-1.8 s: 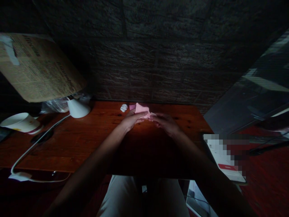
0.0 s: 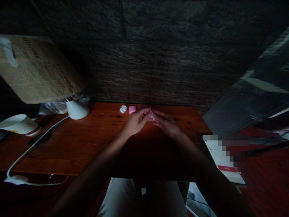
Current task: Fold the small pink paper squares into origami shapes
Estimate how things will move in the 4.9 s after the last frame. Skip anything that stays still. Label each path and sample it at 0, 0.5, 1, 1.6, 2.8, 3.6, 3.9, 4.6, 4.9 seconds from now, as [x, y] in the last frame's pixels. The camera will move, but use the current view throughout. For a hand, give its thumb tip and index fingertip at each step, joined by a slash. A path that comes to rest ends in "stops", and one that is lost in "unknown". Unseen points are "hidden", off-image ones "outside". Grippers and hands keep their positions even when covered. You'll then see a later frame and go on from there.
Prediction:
right hand: [153, 116]/[151, 111] [148, 119]/[148, 111] [149, 118]/[147, 115] [149, 117]/[149, 114] [147, 119]/[143, 116] [146, 120]/[142, 119] [145, 120]/[142, 118] [146, 119]/[146, 116] [145, 120]/[145, 117]

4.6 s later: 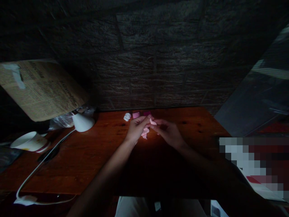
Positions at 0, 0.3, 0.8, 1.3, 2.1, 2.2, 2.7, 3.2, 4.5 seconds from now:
left hand: [153, 116]/[153, 121] [153, 116]/[154, 118] [153, 118]/[155, 122] [151, 117]/[150, 114] [153, 118]/[150, 114] [153, 117]/[150, 113] [153, 117]/[150, 114] stops
right hand: [150, 126]/[150, 123] [150, 127]/[150, 124] [151, 127]/[152, 124] [154, 122]/[152, 122] [156, 121]/[153, 123] [155, 122]/[152, 123] [153, 122]/[152, 121] stops

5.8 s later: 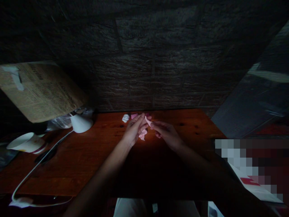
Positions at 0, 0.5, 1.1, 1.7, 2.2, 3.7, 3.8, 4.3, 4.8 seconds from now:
small light pink paper piece: [149, 122] [150, 122] [151, 122] [156, 120] [154, 123] stops
left hand: [146, 113]/[147, 116] [149, 118]/[148, 118] [148, 115]/[152, 117] [155, 123]/[154, 120] [157, 125]/[155, 121] [156, 123]/[154, 121] [157, 126]/[155, 121] stops
right hand: [149, 124]/[148, 123] [149, 124]/[147, 123] [150, 125]/[149, 121] [155, 121]/[155, 119] [154, 122]/[153, 120] [155, 120]/[153, 120] [156, 121]/[153, 120] [157, 122]/[154, 123] [159, 119]/[156, 119]

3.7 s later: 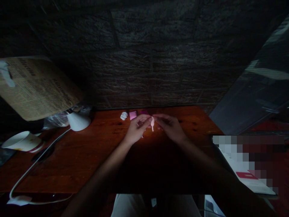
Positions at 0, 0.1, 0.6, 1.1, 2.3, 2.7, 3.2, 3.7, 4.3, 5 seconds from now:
right hand: [153, 118]/[151, 117] [154, 118]/[151, 117] [156, 120]/[152, 120] [157, 117]/[154, 116] [155, 121]/[151, 119] [154, 121]/[152, 121] [155, 121]/[151, 116] [154, 118]/[151, 117] [154, 118]/[153, 118] [150, 123]/[149, 118]

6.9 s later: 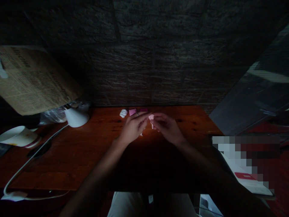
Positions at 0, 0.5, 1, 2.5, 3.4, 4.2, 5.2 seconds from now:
left hand: [148, 119]/[154, 115] [150, 116]/[151, 116] [151, 117]/[149, 117] [151, 115]/[150, 117] [151, 117]/[152, 116] [150, 117]/[152, 116] [151, 113]/[146, 124]

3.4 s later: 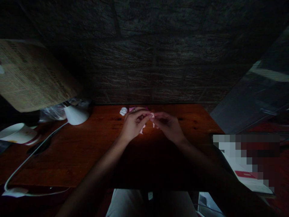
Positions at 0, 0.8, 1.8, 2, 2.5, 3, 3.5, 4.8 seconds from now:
left hand: [152, 116]/[152, 115] [150, 116]/[153, 115] [152, 112]/[147, 123] [151, 112]/[146, 123] [150, 114]/[150, 122] [147, 108]/[145, 118] [151, 115]/[150, 116] [150, 114]/[150, 114]

